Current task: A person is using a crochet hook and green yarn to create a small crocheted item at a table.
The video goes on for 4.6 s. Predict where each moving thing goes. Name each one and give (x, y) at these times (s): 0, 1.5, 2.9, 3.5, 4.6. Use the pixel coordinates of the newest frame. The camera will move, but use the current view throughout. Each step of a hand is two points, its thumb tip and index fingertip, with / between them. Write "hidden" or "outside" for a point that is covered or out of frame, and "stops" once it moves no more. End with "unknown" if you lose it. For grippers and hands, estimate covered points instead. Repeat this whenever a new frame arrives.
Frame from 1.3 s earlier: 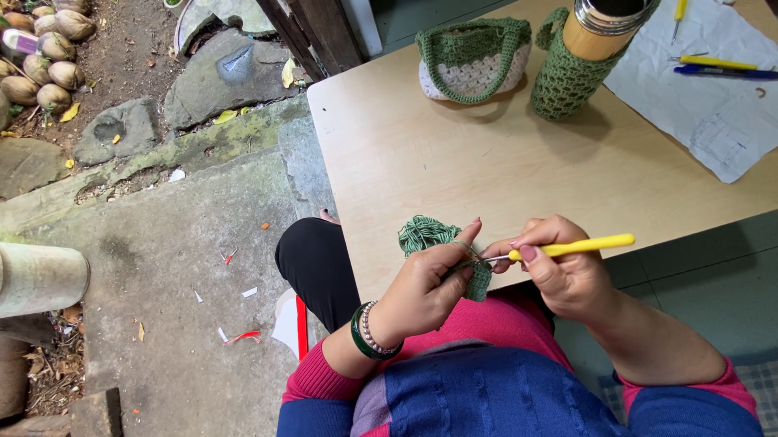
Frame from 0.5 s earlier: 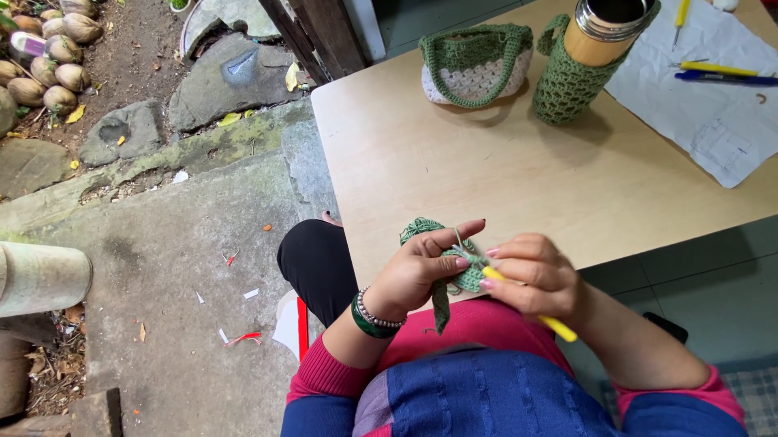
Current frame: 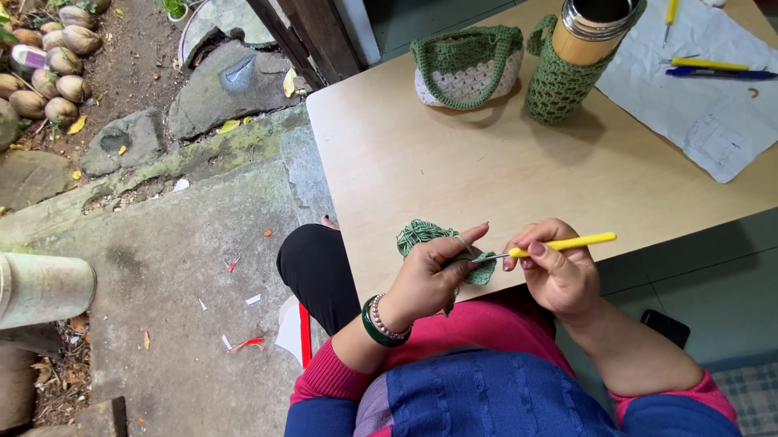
yellow-handled crochet hook: (545, 248) (538, 294) (543, 279) (546, 291) (533, 240)
small green crochet piece: (474, 271) (465, 265) (456, 283) (449, 288) (474, 281)
left hand: (474, 262)/(486, 228) (460, 261)/(476, 239) (466, 277)/(461, 224) (459, 287)/(478, 235) (469, 266)/(474, 225)
right hand: (533, 246)/(522, 248) (514, 295)/(504, 287) (519, 287)/(514, 282) (524, 299)/(514, 295) (532, 234)/(526, 236)

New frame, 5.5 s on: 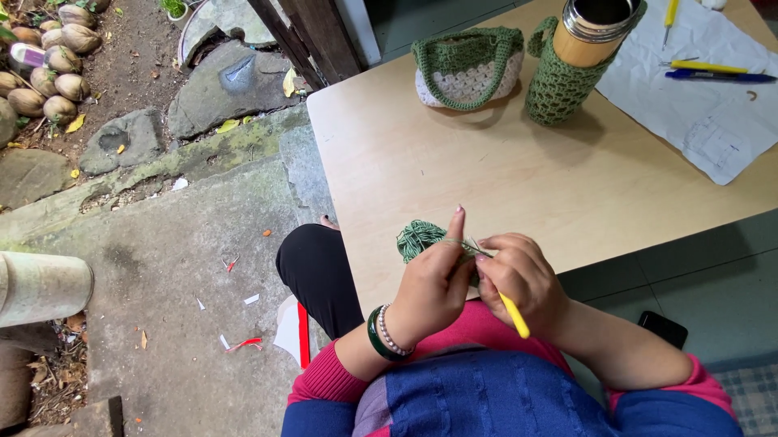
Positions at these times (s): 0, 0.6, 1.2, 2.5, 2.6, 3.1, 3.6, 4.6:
yellow-handled crochet hook: (503, 295) (533, 301) (517, 248) (540, 275) (543, 277) (533, 255) (509, 240) (524, 231)
small green crochet piece: (473, 274) (463, 277) (479, 263) (452, 291) (450, 292) (468, 293) (475, 275) (469, 279)
left hand: (467, 262)/(472, 223) (467, 263)/(477, 224) (480, 259)/(481, 223) (463, 281)/(460, 220) (465, 281)/(462, 220) (480, 280)/(477, 217) (479, 270)/(464, 213) (460, 264)/(459, 216)
right hand: (478, 271)/(473, 259) (506, 298)/(499, 295) (516, 241)/(505, 240) (519, 283)/(512, 278) (522, 287)/(514, 282) (522, 259)/(510, 259) (503, 231)/(496, 232) (521, 223)/(518, 227)

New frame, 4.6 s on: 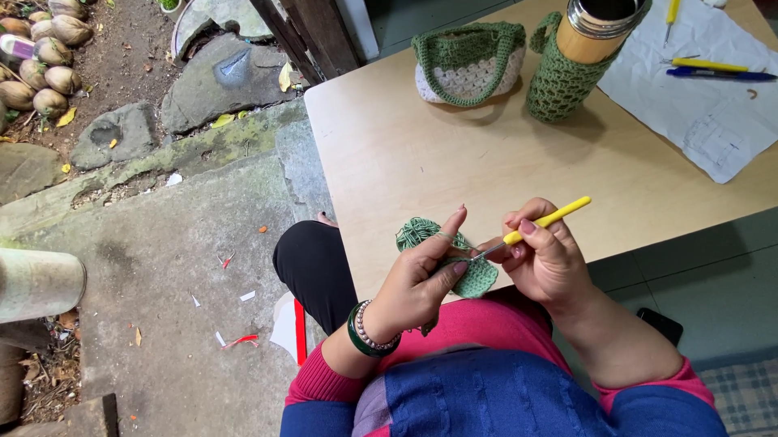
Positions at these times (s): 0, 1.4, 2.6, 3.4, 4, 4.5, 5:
yellow-handled crochet hook: (528, 229) (550, 274) (544, 272) (525, 235) (550, 238) (504, 291) (529, 297)
small green crochet piece: (472, 278) (472, 266) (456, 283) (482, 277) (479, 279) (473, 269) (462, 275)
left hand: (462, 262)/(462, 214) (469, 257)/(478, 218) (467, 279)/(459, 210) (471, 263)/(475, 213) (463, 267)/(472, 215) (468, 258)/(463, 200) (468, 257)/(485, 227)
right hand: (524, 222)/(522, 225) (526, 272)/(517, 262) (520, 279)/(516, 268) (517, 228)/(512, 230) (529, 233)/(528, 234) (478, 260)/(475, 253) (502, 297)/(497, 297)

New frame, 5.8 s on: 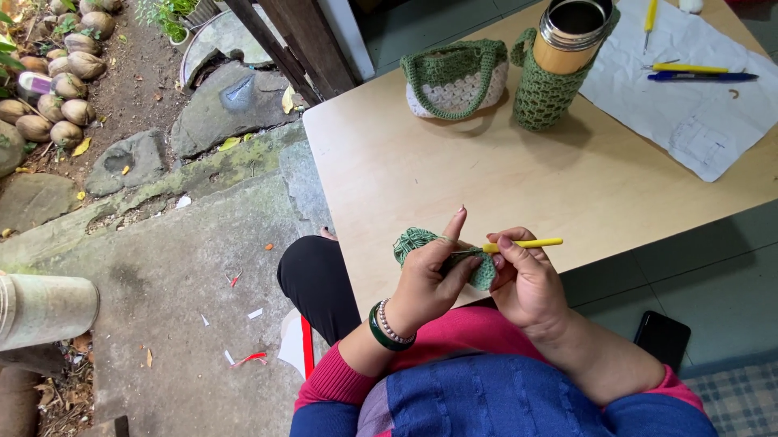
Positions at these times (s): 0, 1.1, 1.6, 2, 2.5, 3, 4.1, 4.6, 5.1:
yellow-handled crochet hook: (507, 246) (537, 277) (523, 254) (532, 238) (541, 245) (505, 282) (511, 245) (491, 241) (520, 255)
small green crochet piece: (478, 271) (444, 296) (479, 289) (473, 293) (476, 288) (473, 278) (474, 270) (459, 248) (453, 275)
left hand: (475, 260)/(465, 211) (454, 284)/(454, 220) (475, 280)/(467, 221) (458, 279)/(472, 222) (455, 281)/(465, 227) (467, 276)/(461, 218) (463, 259)/(468, 218) (456, 238)/(436, 216) (452, 262)/(427, 201)
right hand: (503, 238)/(497, 237) (517, 284)/(512, 279) (509, 253)/(506, 253) (519, 233)/(518, 236) (518, 240)/(514, 242) (481, 271)/(477, 263) (507, 241)/(501, 239) (491, 236)/(482, 231) (505, 263)/(499, 252)

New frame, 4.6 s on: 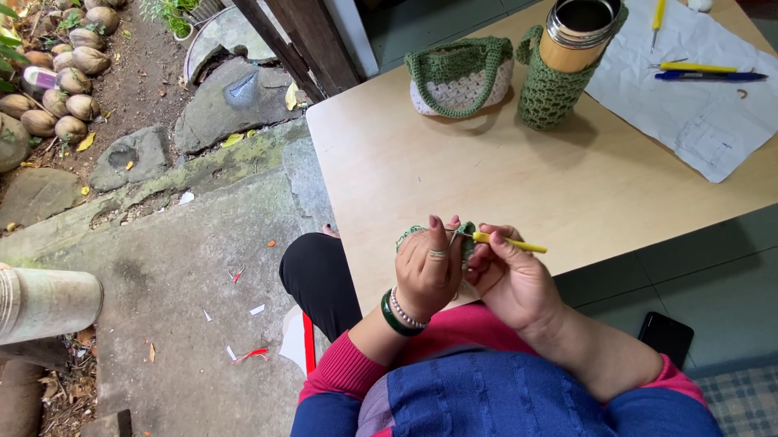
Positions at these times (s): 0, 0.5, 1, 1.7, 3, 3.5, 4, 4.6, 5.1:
yellow-handled crochet hook: (496, 240) (525, 254) (534, 278) (512, 235) (601, 168) hidden hidden (514, 202) (486, 218)
small green crochet piece: (464, 246) (458, 274) (439, 294) (470, 274) (556, 255) hidden hidden (474, 267) (472, 272)
ball of green yarn: (412, 240) (412, 240) (412, 240) (412, 240) (412, 240) (421, 253) (383, 143) stops
left hand: (461, 236)/(441, 214) (456, 260)/(432, 199) (450, 280)/(458, 217) (463, 261)/(460, 218) (412, 244)/(420, 215) (438, 277)/(431, 222) (415, 209)/(407, 163) (456, 295)/(446, 304) (469, 330)/(461, 254)
right hand: (496, 235)/(487, 230) (510, 263)/(504, 252) (514, 288)/(507, 283) (508, 231)/(500, 228) (590, 158)/(587, 179) unknown

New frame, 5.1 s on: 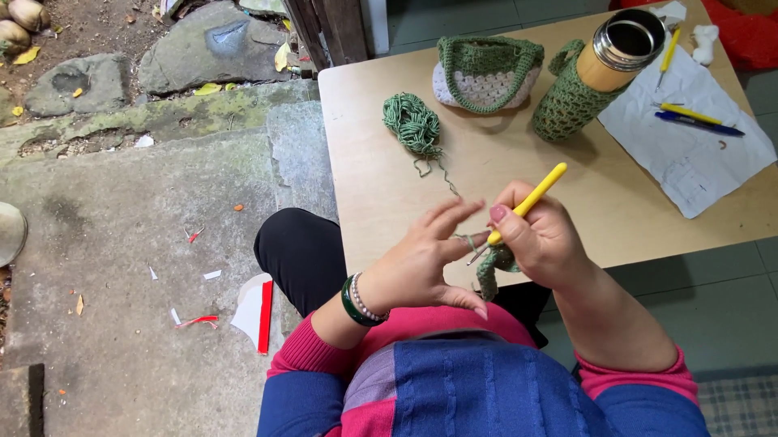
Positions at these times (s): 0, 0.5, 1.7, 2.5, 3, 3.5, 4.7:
yellow-handled crochet hook: (518, 214) (516, 224) (528, 230) (508, 206) (511, 214) (510, 207) (517, 250)
left hand: (483, 320)/(482, 245) (487, 264)/(457, 193) (487, 255)/(446, 183) (464, 269)/(460, 277) (461, 254)/(429, 252) (428, 218)/(449, 249) (480, 264)/(481, 220)
right hand: (494, 208)/(491, 226) (504, 210)/(495, 224) (522, 218)/(520, 222) (490, 201)/(491, 210) (488, 213)/(488, 221) (494, 203)/(491, 209) (488, 250)/(498, 247)

